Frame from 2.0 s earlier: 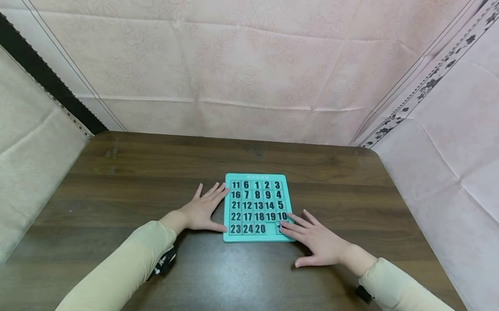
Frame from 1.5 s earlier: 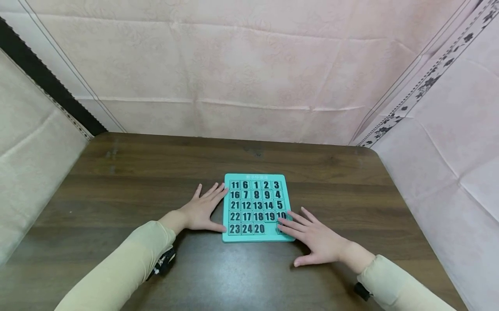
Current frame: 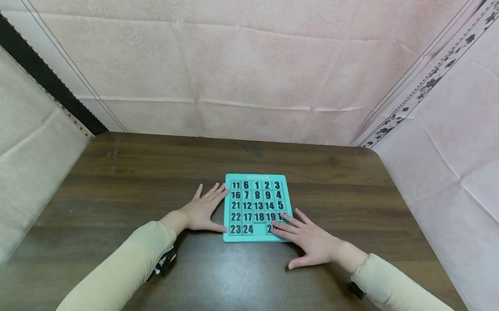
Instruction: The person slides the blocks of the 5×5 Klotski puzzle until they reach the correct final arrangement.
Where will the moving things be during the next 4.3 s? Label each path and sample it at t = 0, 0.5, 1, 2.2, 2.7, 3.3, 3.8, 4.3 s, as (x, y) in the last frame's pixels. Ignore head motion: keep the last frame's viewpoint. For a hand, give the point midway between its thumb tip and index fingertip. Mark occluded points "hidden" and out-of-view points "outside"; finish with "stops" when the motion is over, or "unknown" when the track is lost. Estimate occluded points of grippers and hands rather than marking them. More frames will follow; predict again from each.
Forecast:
number 24 tile: (248, 229) (248, 229) (251, 229) hidden hidden hidden (261, 229) (261, 229)
number 23 tile: (235, 229) (235, 229) (235, 229) hidden hidden (247, 229) stops
right hand: (276, 248) (259, 248) (255, 248) unknown

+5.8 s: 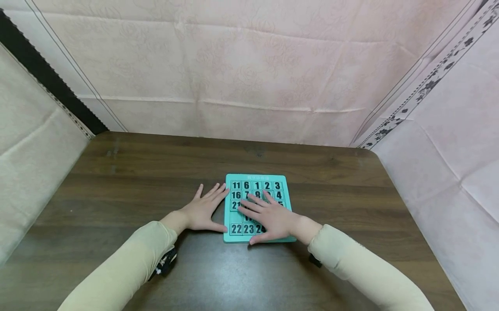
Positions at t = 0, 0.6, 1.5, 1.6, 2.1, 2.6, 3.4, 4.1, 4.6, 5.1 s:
number 21 tile: (236, 206) (236, 211) (236, 217) stops
number 16 tile: (236, 195) (236, 195) (236, 195) (236, 195) (236, 197) (237, 203) stops
number 11 tile: (236, 185) (236, 185) (236, 185) (236, 185) (236, 185) (236, 185) (236, 185) hidden hidden (236, 195)
right hand: (241, 225) (239, 227) (239, 222) (239, 215) (237, 210) (238, 218) (239, 206) unknown

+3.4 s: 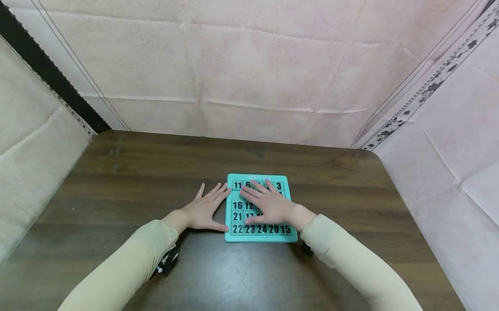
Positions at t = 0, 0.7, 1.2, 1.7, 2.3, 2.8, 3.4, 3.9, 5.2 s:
number 11 tile: (238, 185) hidden hidden (238, 195) stops
number 6 tile: (248, 185) (248, 185) (248, 185) hidden hidden (238, 185) stops
number 1 tile: (258, 185) (258, 185) (258, 185) hidden hidden hidden hidden (253, 184) (248, 185)

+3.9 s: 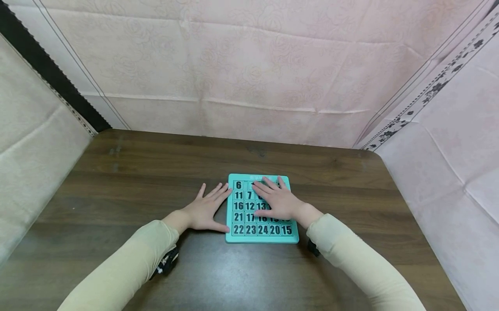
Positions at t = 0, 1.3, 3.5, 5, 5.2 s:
number 2 tile: hidden (269, 186) (259, 185) stops
right hand: (250, 199) (266, 200) (271, 206) unknown

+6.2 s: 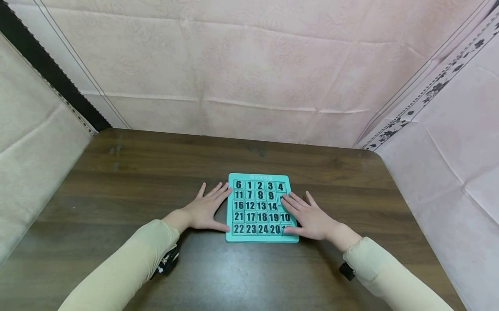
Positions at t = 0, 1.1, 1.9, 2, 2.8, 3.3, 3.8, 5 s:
number 15 tile: (287, 230) (287, 230) (287, 230) (287, 230) (287, 230) (287, 230) (287, 229) (285, 217)
number 10 tile: (285, 218) (285, 218) (284, 214) (284, 213) (283, 207) stops

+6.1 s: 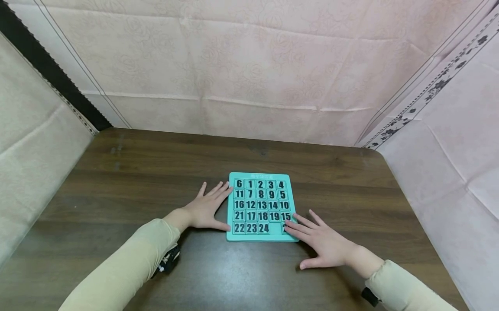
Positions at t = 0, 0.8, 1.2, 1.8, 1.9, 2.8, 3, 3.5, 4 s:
number 24 tile: (264, 228) (264, 228) (270, 228) (275, 228) (276, 228) hidden hidden hidden hidden
number 23 tile: (252, 228) (252, 228) (252, 228) (252, 228) (252, 228) (255, 228) (259, 227) (263, 228) hidden
right hand: (289, 246) (268, 248) (273, 248) (279, 248) (276, 248) (259, 247) (264, 247) (268, 248) (251, 248)

